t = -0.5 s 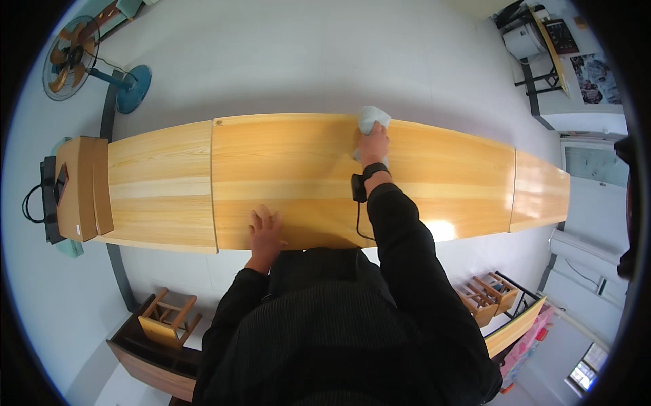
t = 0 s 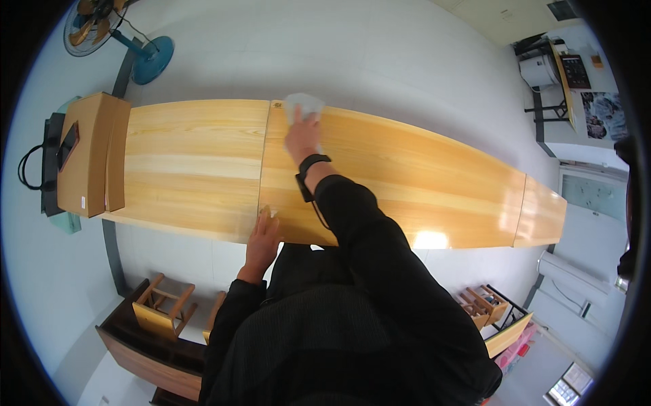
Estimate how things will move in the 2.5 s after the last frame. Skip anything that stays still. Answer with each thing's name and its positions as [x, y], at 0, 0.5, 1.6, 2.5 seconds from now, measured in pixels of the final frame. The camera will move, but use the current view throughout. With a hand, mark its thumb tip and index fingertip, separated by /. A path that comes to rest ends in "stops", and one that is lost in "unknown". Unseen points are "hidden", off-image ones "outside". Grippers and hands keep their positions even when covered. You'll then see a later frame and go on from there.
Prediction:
light gray cleaning cloth: [303, 108] [307, 141] [406, 186] [317, 198]
left hand: [279, 239]/[276, 222] [280, 235]/[281, 219] [288, 238]/[288, 215] [271, 247]/[273, 229]
right hand: [291, 131]/[294, 108] [315, 161]/[307, 143] [395, 195]/[409, 182] [323, 218]/[319, 200]

